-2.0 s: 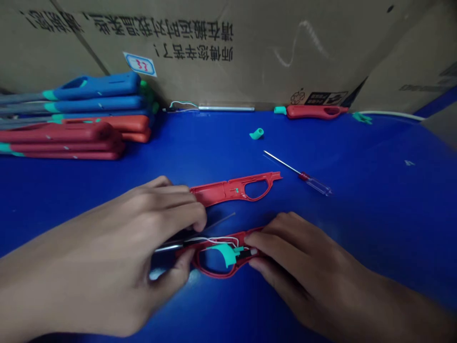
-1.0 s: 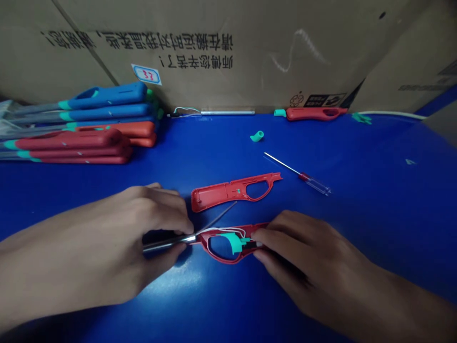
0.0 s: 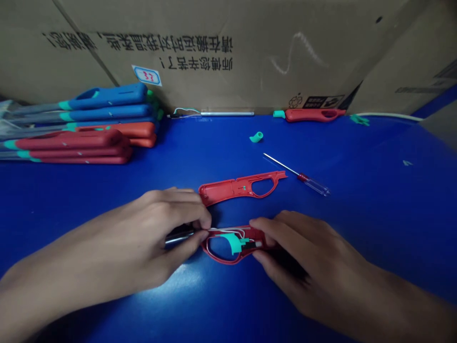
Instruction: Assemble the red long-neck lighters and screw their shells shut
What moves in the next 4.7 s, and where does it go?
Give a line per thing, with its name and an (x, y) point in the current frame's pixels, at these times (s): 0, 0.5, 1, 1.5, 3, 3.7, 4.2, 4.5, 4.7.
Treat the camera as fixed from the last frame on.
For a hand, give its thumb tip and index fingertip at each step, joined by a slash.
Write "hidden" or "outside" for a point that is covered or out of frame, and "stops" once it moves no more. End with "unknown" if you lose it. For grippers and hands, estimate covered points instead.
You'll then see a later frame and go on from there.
metal lighter neck tube with white wires: (174, 239) (177, 236) (176, 243) (181, 242) hidden (170, 238) (186, 236) (191, 236) (191, 236)
right hand: (262, 248)/(250, 234) (262, 248)/(250, 239) (261, 250)/(247, 234) (285, 254)/(239, 257) (285, 254)/(247, 260) (280, 252)/(244, 257) stops

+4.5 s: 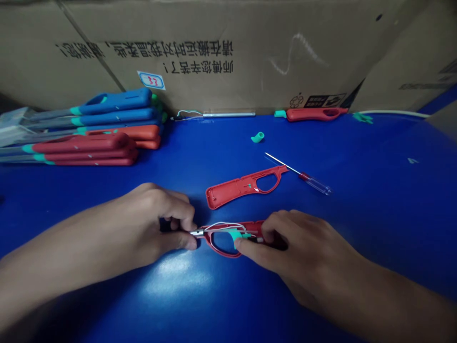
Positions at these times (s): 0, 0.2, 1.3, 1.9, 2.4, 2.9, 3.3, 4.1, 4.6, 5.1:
red lighter shell half with green trigger: (243, 234) (243, 234) (244, 234) (244, 234) (244, 235) (244, 235) (243, 235) (243, 235) (243, 240) (242, 256)
metal lighter neck tube with white wires: (194, 233) (194, 233) (194, 234) (196, 234) (195, 235) (166, 240) (166, 239) (166, 240) (179, 247) (180, 257)
left hand: (193, 236)/(182, 246) (195, 236)/(183, 246) (188, 234)/(193, 246) (192, 236)/(196, 250) (189, 237)/(190, 252) (193, 235)/(193, 257) (198, 234)/(192, 255) (194, 237)/(197, 248) (196, 245)/(187, 262) (190, 243)/(194, 254)
right hand: (279, 249)/(248, 255) (279, 250)/(246, 254) (281, 250)/(243, 252) (280, 250)/(245, 253) (278, 250)/(244, 254) (283, 251)/(245, 253) (279, 249)/(245, 253) (280, 251)/(242, 253) (285, 257)/(242, 259) (277, 265)/(240, 271)

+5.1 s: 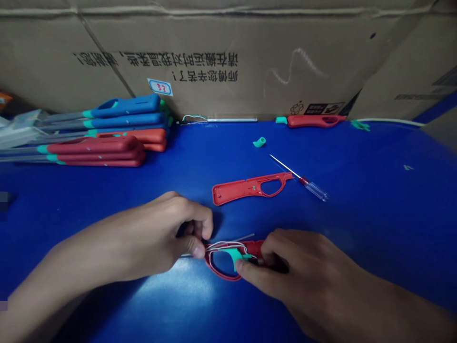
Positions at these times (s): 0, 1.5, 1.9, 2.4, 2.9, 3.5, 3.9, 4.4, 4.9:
metal lighter neck tube with white wires: (186, 254) (110, 259) (109, 259) (110, 259) (116, 254) stops
left hand: (195, 242)/(199, 252) (224, 256)/(226, 249) (224, 252)/(225, 249) (226, 251)/(227, 250) (234, 248)/(240, 257) (233, 245)/(247, 253) (234, 244)/(247, 252) (234, 256)/(240, 262) (232, 258)/(234, 252)
right hand: (277, 264)/(243, 268) (264, 236)/(253, 236) (260, 236)/(256, 246) (261, 237)/(259, 249) (260, 231)/(258, 242) (254, 222)/(253, 238) (254, 232)/(253, 230) (249, 270)/(250, 260) (249, 271)/(249, 260)

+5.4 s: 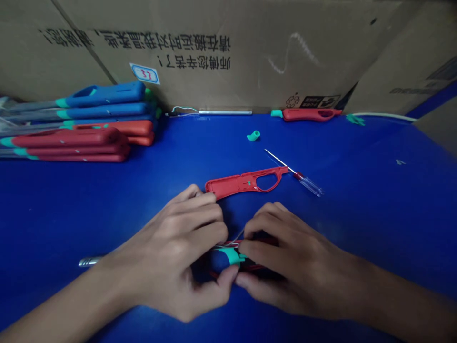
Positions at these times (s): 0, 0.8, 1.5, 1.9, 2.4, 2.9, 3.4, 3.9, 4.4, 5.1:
red lighter shell half with green trigger: (241, 260) (243, 258) (244, 257) (247, 256) (245, 258) (250, 258) stops
metal lighter neck tube with white wires: (90, 262) (95, 259) (103, 255) (105, 255) (100, 258) (97, 259) stops
left hand: (230, 261)/(224, 254) (234, 259)/(223, 258) (233, 259)/(229, 257) (236, 259)/(225, 265) (238, 261)/(223, 265) (235, 261)/(226, 263) (236, 259)/(236, 250) (236, 262)/(232, 257) (237, 260)/(232, 254) (238, 262)/(232, 258)
right hand: (241, 271)/(240, 258) (243, 272)/(244, 263) (245, 271)/(244, 262) (245, 271)/(244, 260) (247, 272)/(245, 264) (247, 271)/(248, 259) (249, 269)/(250, 259) (248, 272)/(257, 263) (249, 268)/(253, 262) (246, 273)/(261, 262)

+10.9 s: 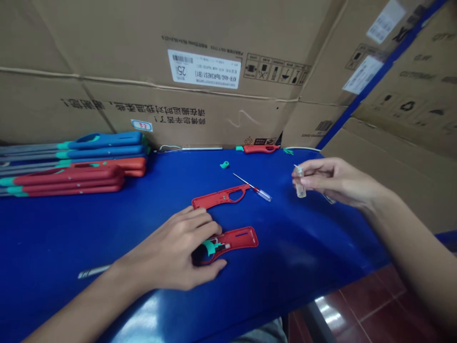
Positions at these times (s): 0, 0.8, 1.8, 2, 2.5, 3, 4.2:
metal lighter neck tube with white wires: (100, 271) (115, 257) (122, 253) (120, 255) (120, 254) (121, 253) (124, 251)
clear lighter fuel tank: hidden (240, 216) (229, 231) (228, 232) stops
left hand: (220, 257)/(219, 242) (217, 250)/(216, 243) (217, 248)/(218, 242) (217, 250)/(217, 243) (217, 245)/(217, 243) (215, 237)/(216, 247) (215, 234)/(219, 243)

